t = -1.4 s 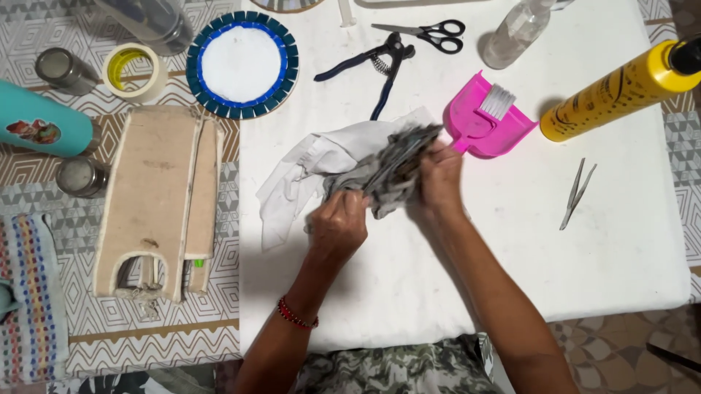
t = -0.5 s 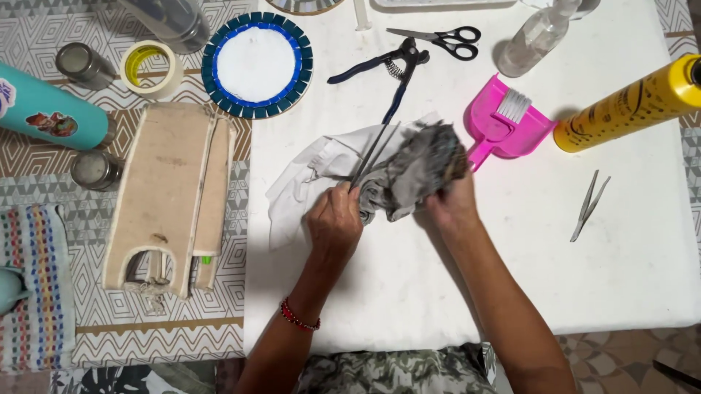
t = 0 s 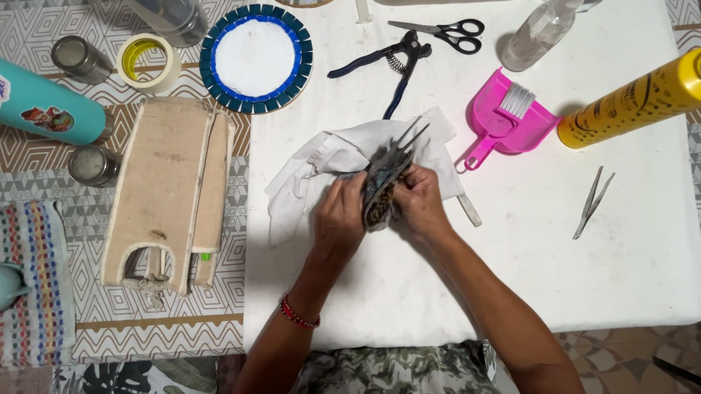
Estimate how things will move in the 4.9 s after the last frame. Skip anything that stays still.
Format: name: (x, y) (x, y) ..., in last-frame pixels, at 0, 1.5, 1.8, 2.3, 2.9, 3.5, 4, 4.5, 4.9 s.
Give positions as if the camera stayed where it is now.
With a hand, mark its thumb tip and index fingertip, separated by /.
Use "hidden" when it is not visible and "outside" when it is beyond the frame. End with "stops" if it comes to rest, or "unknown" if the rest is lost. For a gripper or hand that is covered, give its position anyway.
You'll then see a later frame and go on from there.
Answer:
stained grey rag: (382, 184) (417, 172) (395, 187) (394, 187) (386, 190) (429, 167) (384, 187) stops
metal tweezers: (394, 153) (405, 163) (399, 160) (399, 159) (397, 160) (380, 149) (386, 149) stops
left hand: (368, 186)/(363, 171) (364, 190)/(372, 193) (363, 189)/(371, 192) (362, 188)/(370, 191) (361, 188)/(369, 189) (348, 181)/(359, 185) (364, 190)/(365, 188) (363, 190)/(366, 190) (371, 194)/(375, 194)
right hand: (376, 180)/(377, 178) (416, 137)/(420, 141) (401, 159)/(401, 162) (398, 164)/(401, 163) (375, 173)/(380, 180) (420, 139)/(422, 139) (376, 178)/(381, 174) (379, 177)/(382, 173) (389, 178)/(396, 175)

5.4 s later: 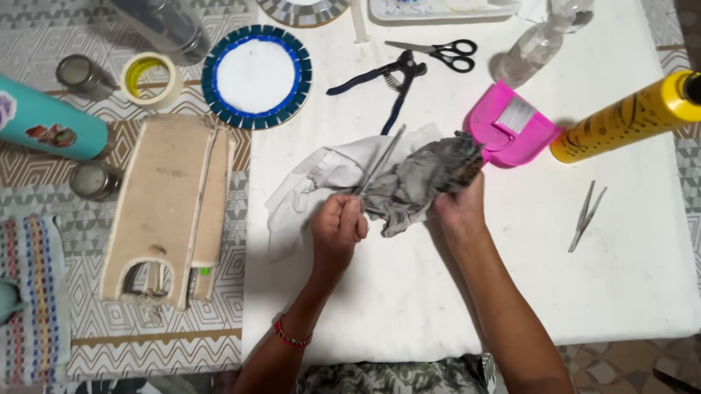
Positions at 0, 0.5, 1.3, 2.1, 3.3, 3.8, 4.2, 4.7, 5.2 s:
stained grey rag: (423, 181) (415, 186) (417, 189) (402, 192) (389, 198) (377, 214) (388, 203) (381, 210) (396, 195)
metal tweezers: (379, 162) (380, 162) (407, 183) (401, 176) (376, 163) (386, 167) (383, 170) (344, 180) (303, 190)
left hand: (353, 202)/(362, 207) (349, 201)/(360, 206) (375, 215)/(379, 218) (366, 209)/(373, 211) (351, 200)/(356, 201) (356, 204)/(366, 206) (361, 210)/(362, 210) (360, 205)/(360, 198) (304, 202)/(318, 212)
right hand: (420, 155)/(420, 156) (420, 157)/(415, 161) (430, 154)/(424, 161) (400, 167)/(402, 173) (384, 186)/(383, 187) (368, 203)/(370, 202) (380, 188)/(380, 201) (386, 204)/(381, 208) (402, 184)/(396, 184)

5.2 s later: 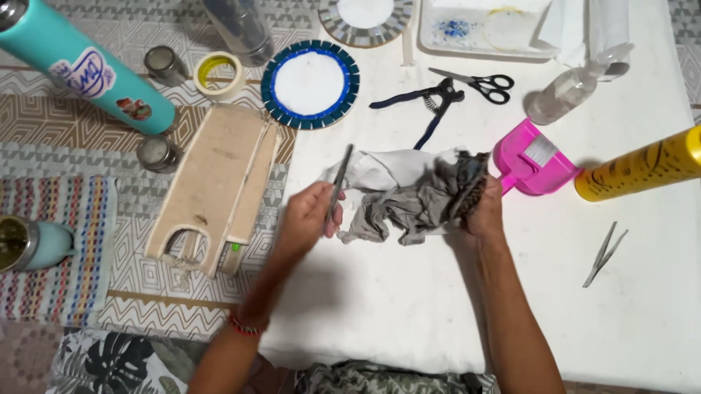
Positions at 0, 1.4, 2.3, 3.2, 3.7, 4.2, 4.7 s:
stained grey rag: (422, 204) (412, 209) (423, 208) (401, 207) (408, 208) (414, 209) (405, 208)
metal tweezers: (340, 184) (408, 221) (404, 224) (410, 209) (414, 201) (405, 208) (402, 207)
left hand: (339, 194)/(349, 206) (399, 222)/(403, 248) (392, 224)/(399, 245) (396, 209)/(382, 217) (401, 227)/(397, 208) (389, 223)/(388, 215) (389, 221)/(387, 215)
right hand: (429, 194)/(423, 194) (423, 195)/(421, 196) (427, 189)/(421, 199) (399, 203)/(396, 208) (428, 186)/(422, 193) (430, 185)/(432, 183) (412, 196)/(420, 189)

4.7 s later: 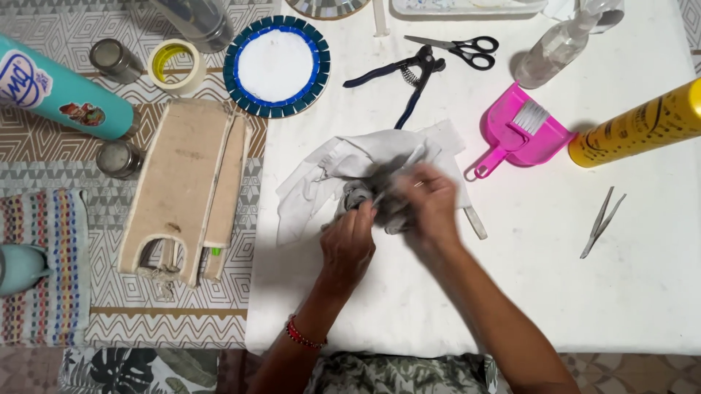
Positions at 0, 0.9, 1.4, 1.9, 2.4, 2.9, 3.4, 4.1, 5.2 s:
stained grey rag: (386, 195) (426, 175) (414, 180) (412, 179) (400, 189) (419, 173) (368, 188) (371, 198) (403, 183)
metal tweezers: (381, 195) (376, 191) (372, 188) (375, 177) (379, 199) (372, 170) (385, 178) (357, 163) (353, 174)
left hand: (368, 211)/(367, 205) (359, 220)/(357, 209) (349, 221)/(346, 209) (351, 213)/(345, 199) (366, 218)/(363, 206) (353, 209)/(357, 201) (369, 203)/(364, 194) (364, 199)/(337, 163) (351, 199)/(350, 187)
right hand: (391, 181)/(400, 173) (482, 135)/(491, 126) (468, 140)/(469, 129) (440, 158)/(430, 138) (403, 174)/(412, 174) (428, 153)/(409, 161) (374, 198)/(375, 194) (380, 191)/(370, 191) (440, 152)/(428, 150)

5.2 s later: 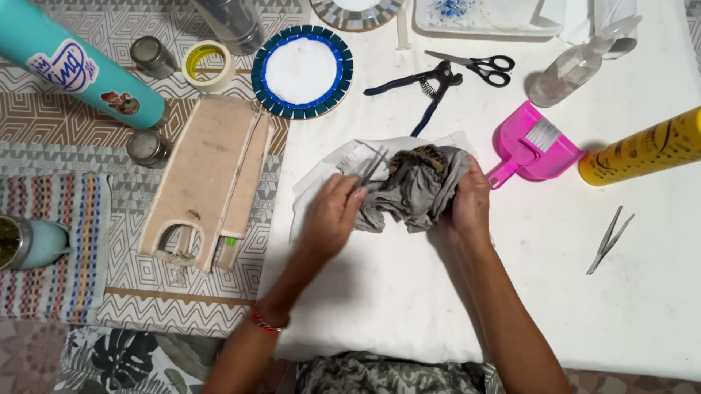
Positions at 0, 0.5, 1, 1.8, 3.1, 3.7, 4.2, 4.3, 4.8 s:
stained grey rag: (416, 186) (418, 185) (407, 192) (401, 196) (407, 202) stops
metal tweezers: (370, 173) (389, 172) (388, 178) (398, 204) (414, 189) (411, 192) (411, 194) (409, 189) (402, 187)
flat metal blade tool: (485, 229) (485, 229) (485, 229) (485, 229) (485, 220) (448, 166) (460, 165) (459, 167) (421, 182)
left hand: (366, 197)/(366, 186) (382, 195)/(379, 194) (384, 198)/(385, 196) (386, 219)/(389, 228) (412, 192)/(408, 209) (406, 200)/(414, 192) (411, 197)/(420, 185) (407, 196)/(416, 181) (400, 192)/(410, 177)
right hand: (455, 157)/(443, 155) (440, 162)/(426, 156) (409, 184)/(403, 182) (425, 176)/(415, 174) (494, 243)/(494, 215) (430, 171)/(431, 167) (461, 160)/(441, 168) (464, 167)/(451, 164) (422, 183)/(424, 173)

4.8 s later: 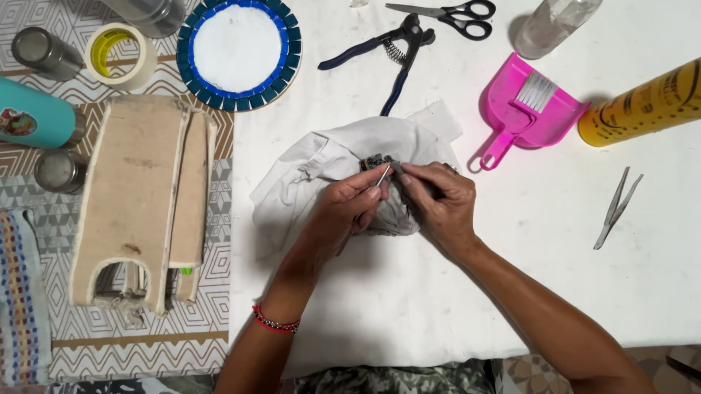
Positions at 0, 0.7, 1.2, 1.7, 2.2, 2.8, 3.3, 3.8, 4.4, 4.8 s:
flat metal blade tool: (400, 175) (392, 174) (394, 173) (391, 174) (392, 174) (394, 173) (393, 173) (388, 172) stops
right hand: (401, 175)/(402, 163) (393, 177)/(389, 166) (397, 175)/(393, 163) (394, 178)/(390, 167) (395, 177)/(390, 168) (399, 176)/(397, 166) (396, 179)/(393, 169) (396, 181)/(390, 171) stops

